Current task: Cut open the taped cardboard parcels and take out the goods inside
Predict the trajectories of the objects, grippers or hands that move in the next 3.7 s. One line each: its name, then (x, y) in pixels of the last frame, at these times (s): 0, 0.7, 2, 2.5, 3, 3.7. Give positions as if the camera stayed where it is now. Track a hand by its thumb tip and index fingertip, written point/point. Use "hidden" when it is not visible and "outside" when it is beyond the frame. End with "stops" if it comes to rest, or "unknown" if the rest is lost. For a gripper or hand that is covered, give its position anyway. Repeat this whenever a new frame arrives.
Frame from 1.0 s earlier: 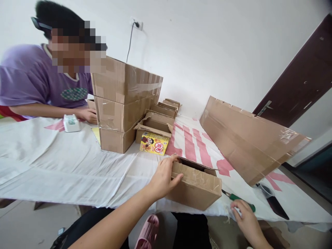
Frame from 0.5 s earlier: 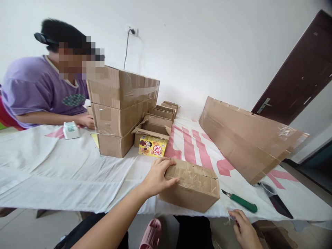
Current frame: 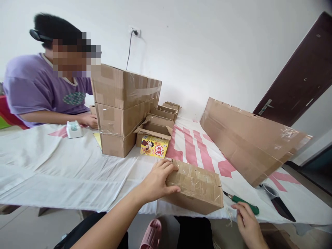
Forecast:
small brown cardboard box: (193, 187) (193, 194) (177, 173) (184, 169) (176, 163) (180, 164)
red snack packet: hidden hidden hidden (178, 177) (178, 177) (172, 164)
left hand: (179, 191)/(178, 172) (175, 194)/(178, 172) (165, 167)/(163, 160) (162, 170)/(170, 165) (167, 181)/(161, 174) (162, 180)/(162, 174)
right hand: (238, 211)/(232, 207) (202, 191)/(197, 178) (183, 169)/(184, 162) unknown

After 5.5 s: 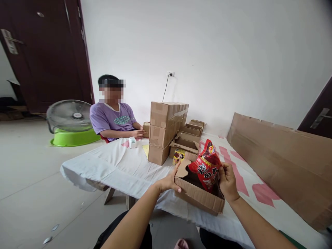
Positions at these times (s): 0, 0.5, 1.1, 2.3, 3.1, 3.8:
small brown cardboard box: (199, 190) (182, 168) (183, 152) stops
red snack packet: (206, 166) (223, 168) (207, 197) (215, 131) (185, 182) (177, 177)
left hand: (181, 191)/(181, 160) (170, 173)/(163, 153) (198, 201)/(193, 192) (209, 135)/(204, 126) (174, 191)/(175, 180) (173, 180)/(162, 162)
right hand: (221, 167)/(219, 167) (238, 169)/(235, 168) (216, 206)/(220, 198) (224, 135)/(223, 133) (188, 188)/(191, 181) (190, 190)/(191, 183)

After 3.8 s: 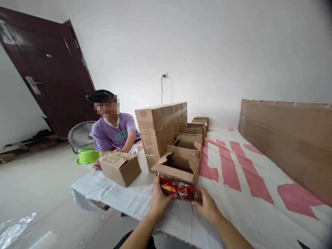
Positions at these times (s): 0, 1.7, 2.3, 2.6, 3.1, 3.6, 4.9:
red snack packet: (177, 190) (181, 175) (183, 176) (180, 177) (178, 173) stops
heavily taped cardboard parcel: (120, 168) (120, 168) (120, 168) (120, 168) (119, 169) (123, 173) (164, 225)
left hand: (174, 192)/(160, 173) (174, 175)/(172, 171) (170, 172)/(169, 177) (167, 171)/(167, 173) (131, 165)/(128, 158) (114, 175)/(119, 172) (125, 229)/(130, 233)
right hand: (195, 203)/(195, 193) (198, 196)/(198, 190) (195, 199)/(194, 184) (198, 197)/(196, 191) (198, 197)/(196, 196) (198, 198)/(196, 198) (181, 221)/(190, 197)

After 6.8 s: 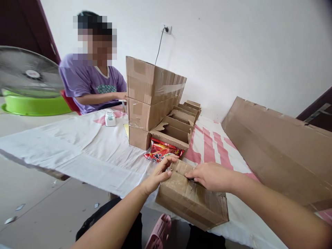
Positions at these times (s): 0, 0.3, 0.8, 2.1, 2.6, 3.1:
green utility knife: (196, 179) (221, 190) (249, 195) hidden hidden (247, 218)
left hand: (172, 173)/(176, 162) (172, 172)/(176, 162) (174, 174)/(174, 177) (174, 173)/(173, 171) stops
right hand: (196, 179)/(185, 179) (225, 189)/(212, 190) (247, 194)/(238, 188) (214, 182)/(215, 189) (213, 179)/(215, 185) (206, 178)/(208, 181)

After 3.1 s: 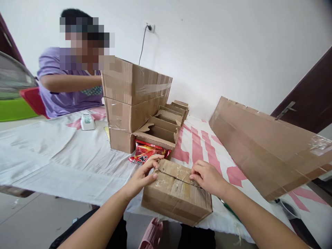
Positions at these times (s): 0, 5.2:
heavily taped cardboard parcel: (177, 192) (177, 180)
left hand: (158, 174)/(157, 171) (146, 216)/(158, 157)

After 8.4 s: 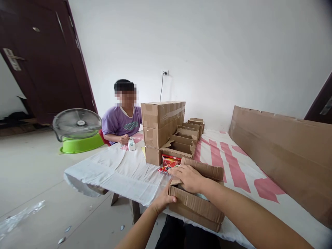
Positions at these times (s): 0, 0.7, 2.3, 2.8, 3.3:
heavily taped cardboard parcel: (197, 194) (198, 193) (197, 201) (172, 190) (172, 190)
pink wet wipes pack: (200, 196) (200, 196) (203, 175) (217, 171) (204, 158)
left hand: (175, 201)/(179, 174) (174, 202)/(179, 173) (178, 209)/(174, 174) (147, 174)/(148, 164) unknown
right hand: (176, 182)/(169, 170) (181, 181)/(178, 174) (221, 178)/(213, 164) (232, 173)/(227, 160) (215, 161)/(222, 144)

